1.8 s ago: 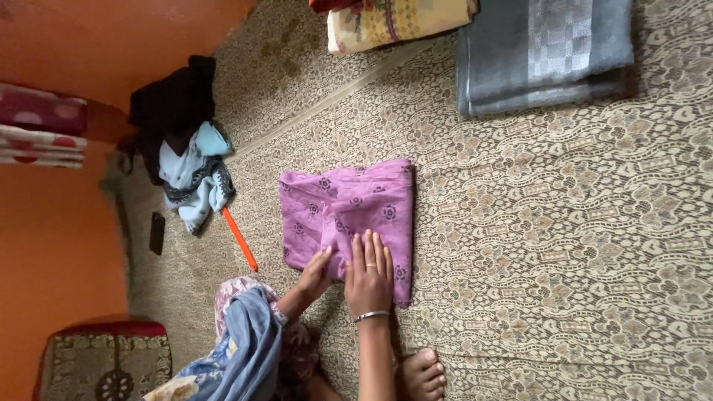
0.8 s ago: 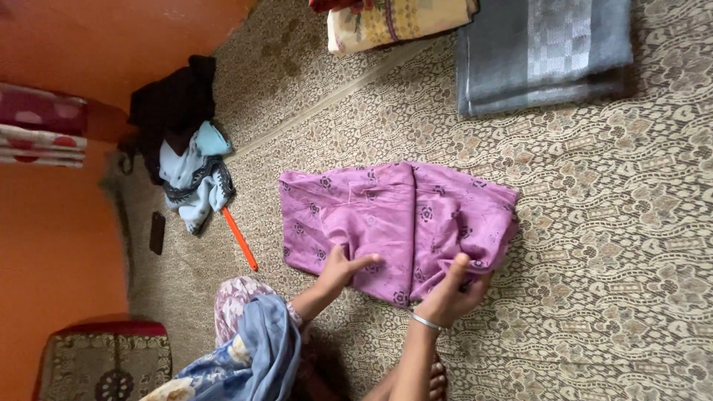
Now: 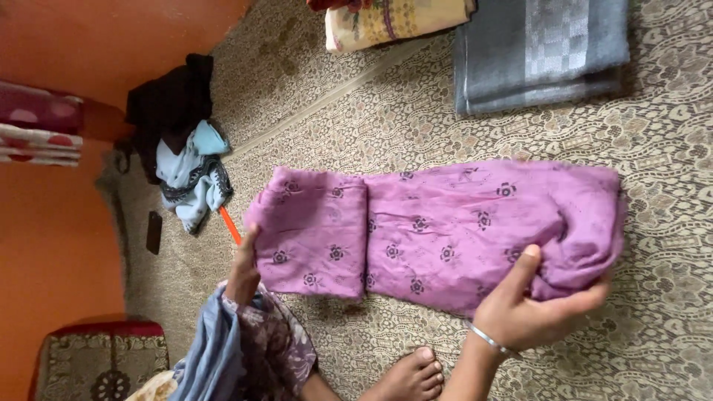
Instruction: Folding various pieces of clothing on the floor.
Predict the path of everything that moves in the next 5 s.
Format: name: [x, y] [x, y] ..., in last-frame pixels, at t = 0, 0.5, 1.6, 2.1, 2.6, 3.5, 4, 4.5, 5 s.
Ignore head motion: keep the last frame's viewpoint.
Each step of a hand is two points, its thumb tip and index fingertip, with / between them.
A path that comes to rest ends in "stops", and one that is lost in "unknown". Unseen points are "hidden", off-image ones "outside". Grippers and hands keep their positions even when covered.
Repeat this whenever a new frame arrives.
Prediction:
pink floral garment: [429, 232] [435, 244] [438, 243] [438, 239] [438, 236] [438, 240] [437, 235] [426, 229] [427, 227]
left hand: [256, 222]/[274, 222] [244, 229]/[249, 213] [342, 263]/[341, 231] [343, 256]/[311, 216] [316, 240]/[318, 230] [302, 240]/[305, 226] [303, 230]/[290, 207] [333, 278]/[337, 272] [349, 280]/[359, 281]
right hand: [538, 251]/[566, 258] [320, 254]/[347, 224] [417, 215]/[434, 173] [427, 263]/[431, 252] [499, 259]/[503, 267] [507, 235]/[552, 231] [561, 231]/[577, 244] [424, 267]/[425, 260] [409, 262]/[410, 245]

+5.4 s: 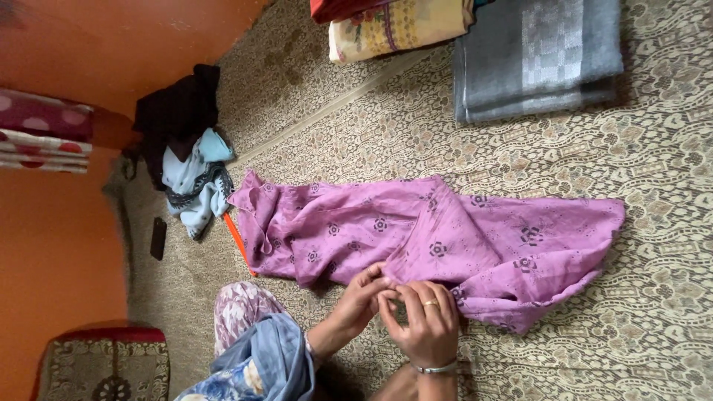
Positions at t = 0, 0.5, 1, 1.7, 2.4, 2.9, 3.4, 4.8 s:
pink floral garment: [429, 239] [432, 240] [430, 245] [433, 258] [446, 255] [415, 256] [460, 236] [455, 228]
left hand: [386, 278]/[392, 266] [393, 284]/[398, 277] [377, 292]/[377, 292] [394, 300]/[392, 289] [287, 236]/[293, 223] [220, 252]/[220, 244] [251, 232]/[253, 222] [336, 234]/[364, 232]
right hand: [385, 294]/[403, 287] [403, 280]/[410, 272] [380, 300]/[387, 280] [386, 356]/[373, 343] [528, 318]/[529, 297] unknown

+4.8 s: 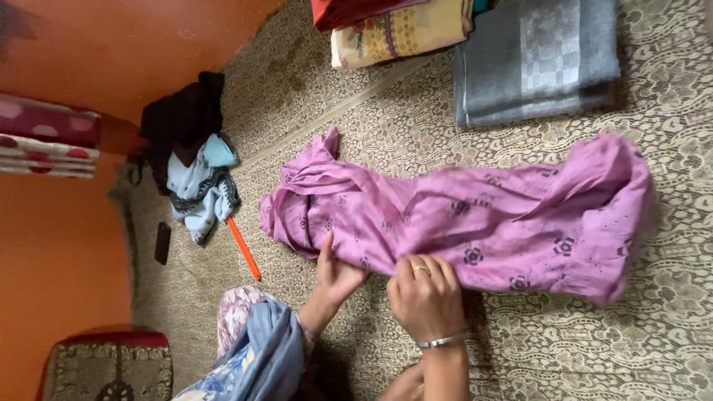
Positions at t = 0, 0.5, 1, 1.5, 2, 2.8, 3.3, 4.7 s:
pink floral garment: [457, 228] [458, 243] [456, 242] [430, 233] [434, 237] [438, 239] [438, 239] [433, 246]
left hand: [338, 234]/[366, 233] [339, 247]/[355, 240] [319, 240]/[339, 233] [204, 194]/[216, 185] [286, 215]/[248, 201] [329, 243]/[323, 216] [357, 275]/[358, 247] [373, 316]/[374, 274]
right hand: [405, 265]/[407, 259] [325, 258]/[329, 232] [372, 229]/[386, 197] [376, 244]/[390, 208] [375, 243]/[388, 209] [371, 247]/[384, 211] [469, 271]/[502, 272] [515, 261]/[526, 265]

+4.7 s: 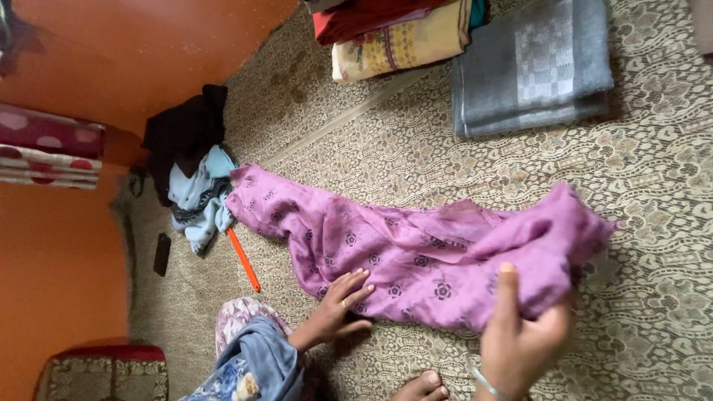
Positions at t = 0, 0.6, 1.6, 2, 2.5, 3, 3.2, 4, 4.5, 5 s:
pink floral garment: [429, 258] [457, 263] [458, 263] [458, 263] [458, 263] [458, 264] [458, 263] [451, 259] [485, 267] [486, 267]
left hand: [371, 330]/[372, 287] [352, 308]/[372, 297] [359, 308]/[374, 295] [362, 317]/[366, 294] [239, 232]/[260, 236] [217, 225]/[226, 218] [215, 226]/[243, 226] [212, 237]/[206, 223] [283, 271]/[271, 240] [297, 259]/[292, 237]
right hand: [509, 273]/[520, 277] [597, 312]/[653, 323] [413, 266]/[454, 225] [383, 262]/[403, 226] [386, 265]/[407, 228] [386, 261]/[408, 225] [388, 262]/[409, 226] [386, 259]/[407, 223] [398, 305]/[411, 297] [394, 268]/[402, 266]

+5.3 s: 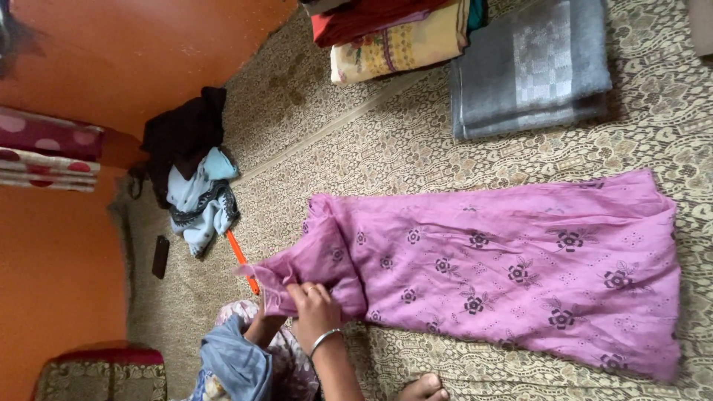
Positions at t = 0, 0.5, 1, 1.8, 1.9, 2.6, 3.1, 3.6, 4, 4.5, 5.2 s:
pink floral garment: [481, 270] [488, 271] [494, 273] [498, 273] [498, 273] [502, 273] [499, 271] [497, 269] [502, 270] stops
left hand: [278, 283]/[292, 273] [306, 315]/[310, 300] [329, 302]/[329, 286] [341, 278]/[331, 250] [340, 279]/[332, 254] [319, 264]/[318, 259] [309, 238]/[308, 229] [341, 306]/[332, 270] [351, 318]/[350, 275] [334, 296]/[349, 275] [337, 298]/[341, 273]
right hand: [303, 301]/[296, 283] [340, 286]/[354, 266] [372, 250]/[380, 222] [391, 305]/[398, 284] [388, 310]/[410, 281] [435, 238]/[437, 243] [412, 216]/[416, 216] [416, 260]/[423, 251] [347, 272]/[359, 242] [475, 281]/[522, 262] [446, 283]/[459, 284]

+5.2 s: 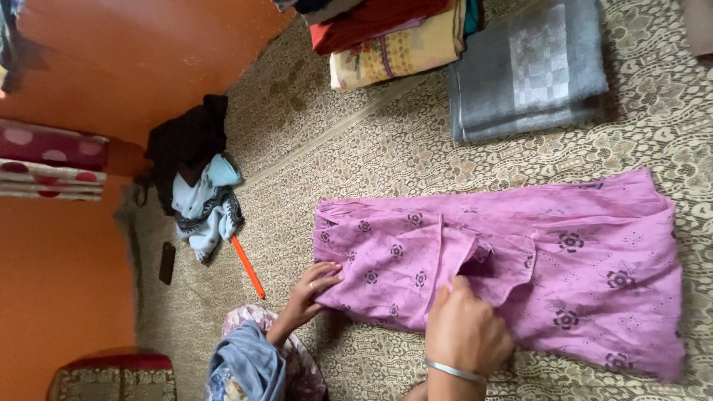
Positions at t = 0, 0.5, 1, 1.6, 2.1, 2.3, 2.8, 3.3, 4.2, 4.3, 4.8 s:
pink floral garment: [498, 271] [500, 271] [501, 271] [501, 271] [504, 271] [506, 275] [521, 280] [499, 278] [453, 278] stops
left hand: [336, 298]/[341, 274] [325, 278]/[337, 272] [347, 325]/[352, 281] [353, 323]/[354, 268] [335, 284]/[329, 255] [317, 277]/[313, 250] [322, 276]/[328, 256] [329, 283]/[330, 261] [349, 318]/[348, 280] [363, 336]/[360, 288] [378, 333]/[380, 293]
right hand: [443, 283]/[456, 283] [415, 272]/[450, 262] [456, 308]/[481, 293] [458, 264]/[496, 237] [411, 280]/[430, 266] [395, 302]/[402, 270] [439, 265]/[497, 240] [360, 270]/[393, 245] [376, 275]/[399, 262] [375, 277]/[395, 266] [353, 281]/[362, 248]

